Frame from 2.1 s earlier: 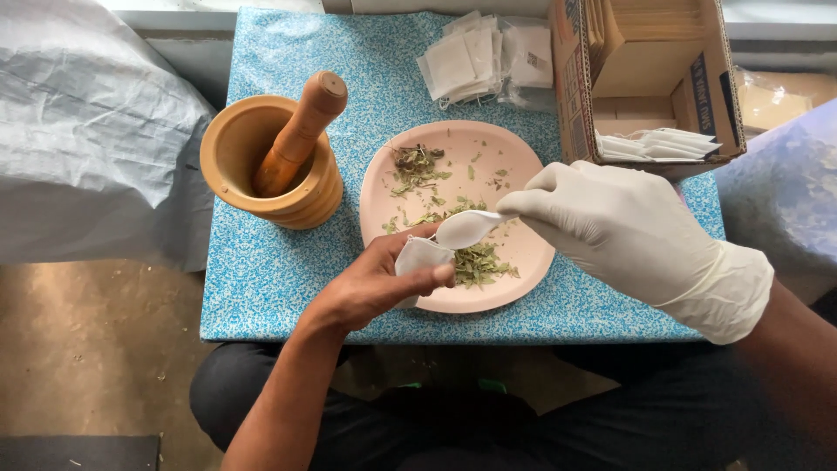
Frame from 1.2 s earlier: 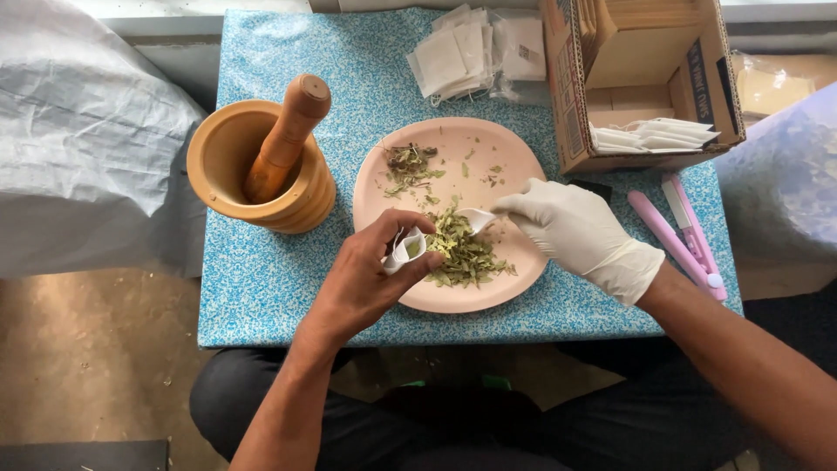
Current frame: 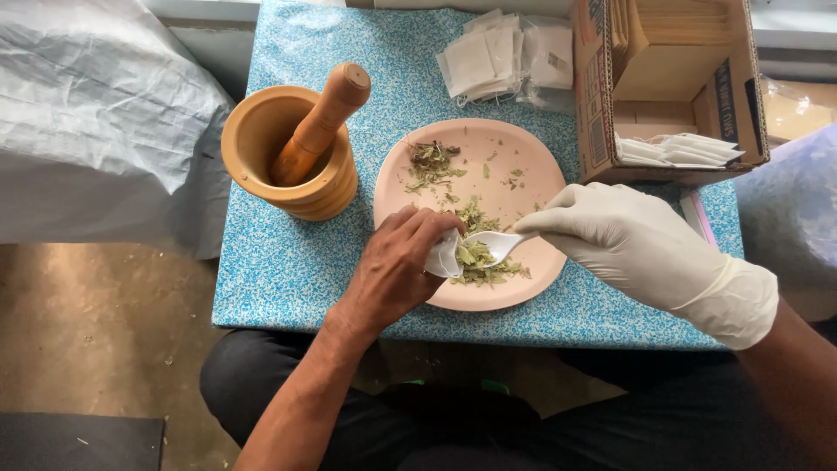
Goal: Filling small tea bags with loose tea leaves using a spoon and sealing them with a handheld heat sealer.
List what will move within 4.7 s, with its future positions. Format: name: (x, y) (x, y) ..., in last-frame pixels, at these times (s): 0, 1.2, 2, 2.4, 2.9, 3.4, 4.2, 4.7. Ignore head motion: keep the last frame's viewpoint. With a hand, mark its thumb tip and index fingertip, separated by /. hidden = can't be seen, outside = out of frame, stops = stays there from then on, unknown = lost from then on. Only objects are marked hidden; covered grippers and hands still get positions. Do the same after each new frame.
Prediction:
white tea bag: (443, 255) (453, 233) (453, 264) (452, 260) (441, 262) (444, 251) (419, 216) (420, 216)
white plastic spoon: (510, 242) (515, 210) (502, 236) (495, 250) (490, 236) (518, 219) (535, 181) (518, 205)
left hand: (449, 257)/(457, 231) (448, 253)/(425, 161) (480, 290)/(489, 284) (479, 278)/(499, 268) (419, 218)/(476, 268) (423, 220)/(489, 259) (385, 187)/(445, 185) (387, 190)/(445, 191)
right hand: (543, 240)/(515, 234) (549, 213)/(526, 199) (500, 225)/(522, 251) (562, 223)/(541, 239) (483, 260)/(460, 243) (538, 220)/(520, 206) (552, 179)/(542, 170) (529, 191)/(517, 192)

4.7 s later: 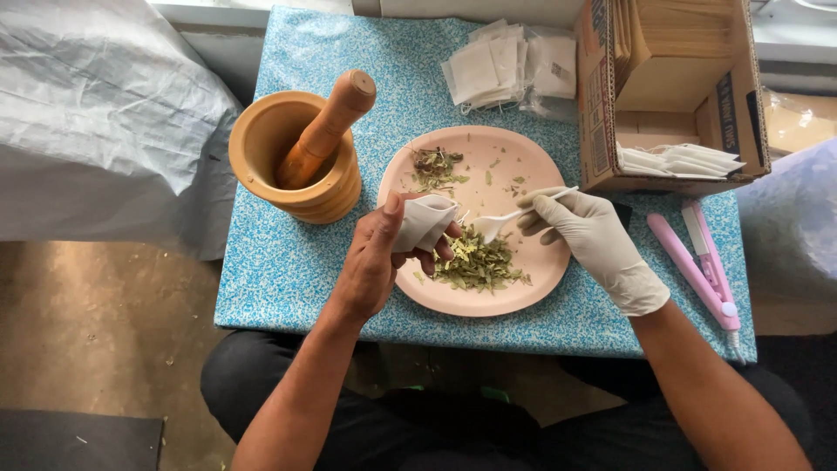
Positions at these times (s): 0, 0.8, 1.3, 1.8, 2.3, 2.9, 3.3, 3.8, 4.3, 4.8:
white tea bag: (424, 222) (447, 242) (455, 253) (453, 243) (466, 244) (461, 251) (463, 250) (425, 220) (411, 219) (419, 221)
white plastic spoon: (521, 213) (575, 186) (550, 190) (530, 228) (538, 211) (524, 216) (514, 228) (608, 202) (557, 232) (556, 218)
left hand: (392, 196)/(449, 198) (434, 211)/(473, 252) (444, 218)/(485, 262) (426, 214)/(473, 210) (453, 286)/(487, 221) (470, 284)/(495, 250) (465, 282)/(491, 263) (437, 254)/(458, 224) (358, 192)/(450, 187) (380, 196)/(456, 196)
right hand: (532, 200)/(520, 200) (621, 161)/(591, 171) (578, 169)/(551, 176) (524, 237)/(508, 224) (550, 202)/(529, 199) (529, 208)/(513, 204) (521, 225)/(506, 215) (631, 188)/(614, 187) (574, 216)/(561, 222) (580, 200)/(563, 204)

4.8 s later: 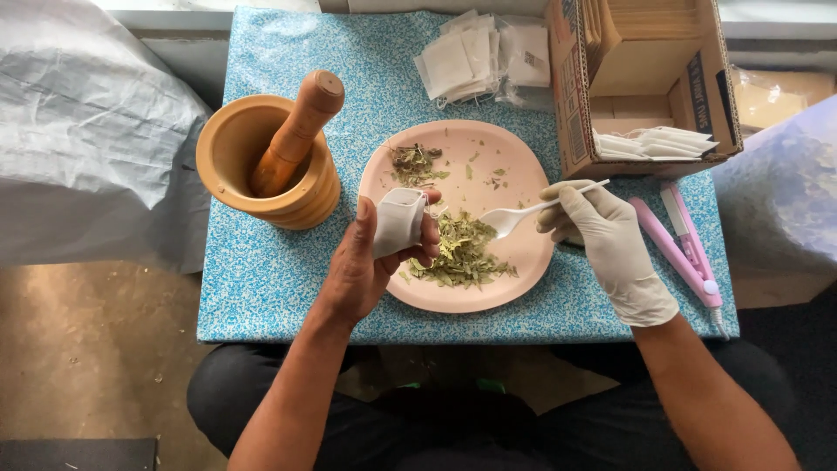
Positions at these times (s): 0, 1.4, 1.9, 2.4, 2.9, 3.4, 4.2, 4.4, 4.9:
white tea bag: (399, 221) (421, 239) (434, 254) (432, 255) (421, 256) (379, 238) stops
white plastic spoon: (538, 208) (556, 181) (529, 179) (494, 212) (536, 181) (517, 219) (514, 229) (550, 224) (529, 244)
left hand: (357, 198)/(435, 192) (398, 207)/(458, 236) (418, 215)/(477, 253) (411, 208)/(478, 257) (381, 205)/(462, 265) (317, 224)/(427, 237) (308, 218)/(422, 241) stops
right hand: (560, 189)/(544, 195) (594, 151)/(565, 167) (568, 145)/(537, 162) (509, 211)/(486, 202) (561, 172)/(543, 164) (526, 215)/(513, 206) (526, 224)/(512, 220) (569, 225)/(556, 217) (542, 239)/(527, 235)

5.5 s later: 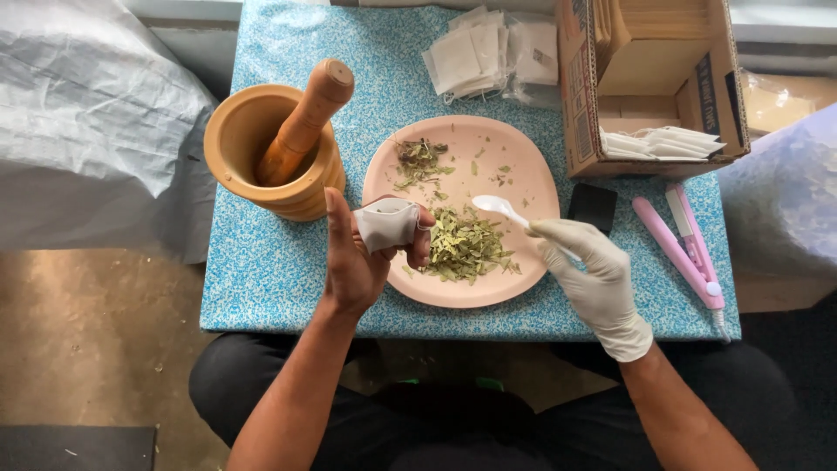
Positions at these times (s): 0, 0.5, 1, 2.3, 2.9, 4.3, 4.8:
white tea bag: (387, 224) (407, 241) (459, 217) (479, 212) (476, 215) (478, 240) (484, 297)
left hand: (319, 197)/(429, 221) (347, 201)/(447, 216) (398, 211)/(435, 168) (458, 222)/(461, 192) (470, 229)/(468, 205) (461, 246)/(473, 224) (482, 290)/(493, 285)
right hand: (531, 240)/(529, 223) (525, 261)/(523, 236) (482, 226)/(490, 219) (497, 209)/(496, 200) (491, 219)/(488, 218) (648, 234)/(660, 185) (514, 311)/(494, 297)

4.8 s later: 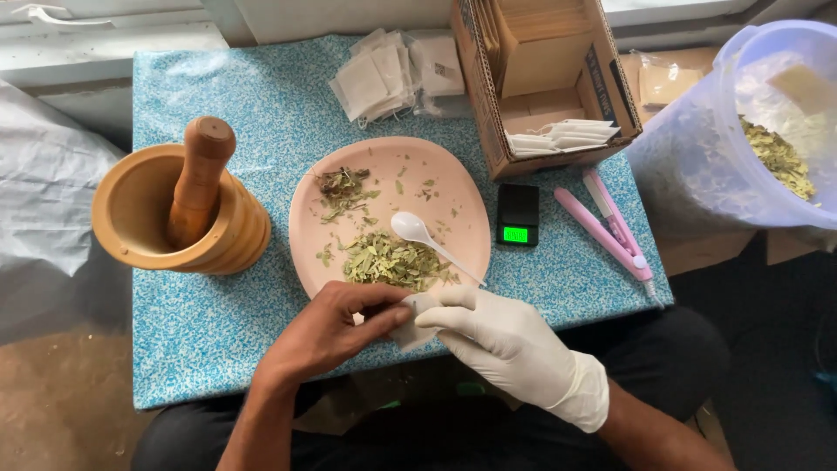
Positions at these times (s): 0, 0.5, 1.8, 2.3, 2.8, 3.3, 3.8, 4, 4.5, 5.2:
white tea bag: (416, 321) (412, 310) (532, 200) (521, 205) (532, 203) stops
pink handheld heat sealer: (607, 228) (607, 228) (607, 228) (607, 228) (607, 228) (615, 224) (611, 213) (608, 206) (602, 196) (602, 196)
left hand: (410, 315)/(424, 306) (400, 319)/(407, 311) (364, 293)/(368, 226) (367, 297)/(374, 235) (367, 297)/(375, 236) (370, 297)/(377, 237) (366, 297)/(374, 236) (366, 297)/(376, 238) (361, 303)/(375, 247) (365, 314)/(380, 256)
right hand: (440, 332)/(419, 321) (447, 324)/(419, 305) (545, 214)/(551, 205) (534, 221)/(539, 207) (595, 219)/(620, 177) (592, 236)/(625, 206) (609, 214)/(607, 215) (594, 218)/(590, 224) (571, 206)/(571, 189) (562, 214)/(564, 229)

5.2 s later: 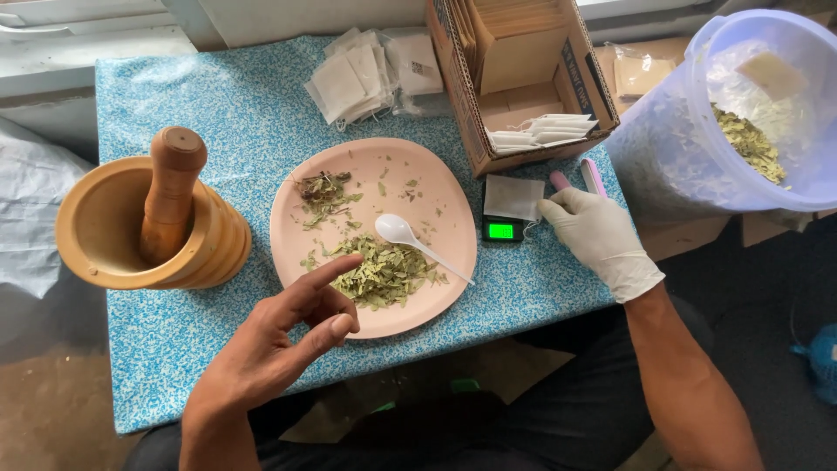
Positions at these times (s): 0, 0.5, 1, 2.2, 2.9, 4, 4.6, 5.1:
white tea bag: (513, 198) (513, 198) (513, 198) (513, 198) (498, 218) (361, 255) (363, 263) (365, 266)
left hand: (349, 322)/(361, 261) (349, 322)/(361, 259) (348, 324)/(363, 261) (352, 331)/(369, 270) (368, 297)/(376, 260) (341, 265)/(363, 250) (336, 267)/(353, 255) (347, 270)/(360, 263)
right hand: (543, 207)/(546, 221) (545, 201)/(553, 225) (572, 192)/(560, 220) (542, 204)/(552, 231) (532, 225)/(539, 226) (360, 255)/(363, 251) (379, 270)/(383, 262) (390, 276)/(388, 269)

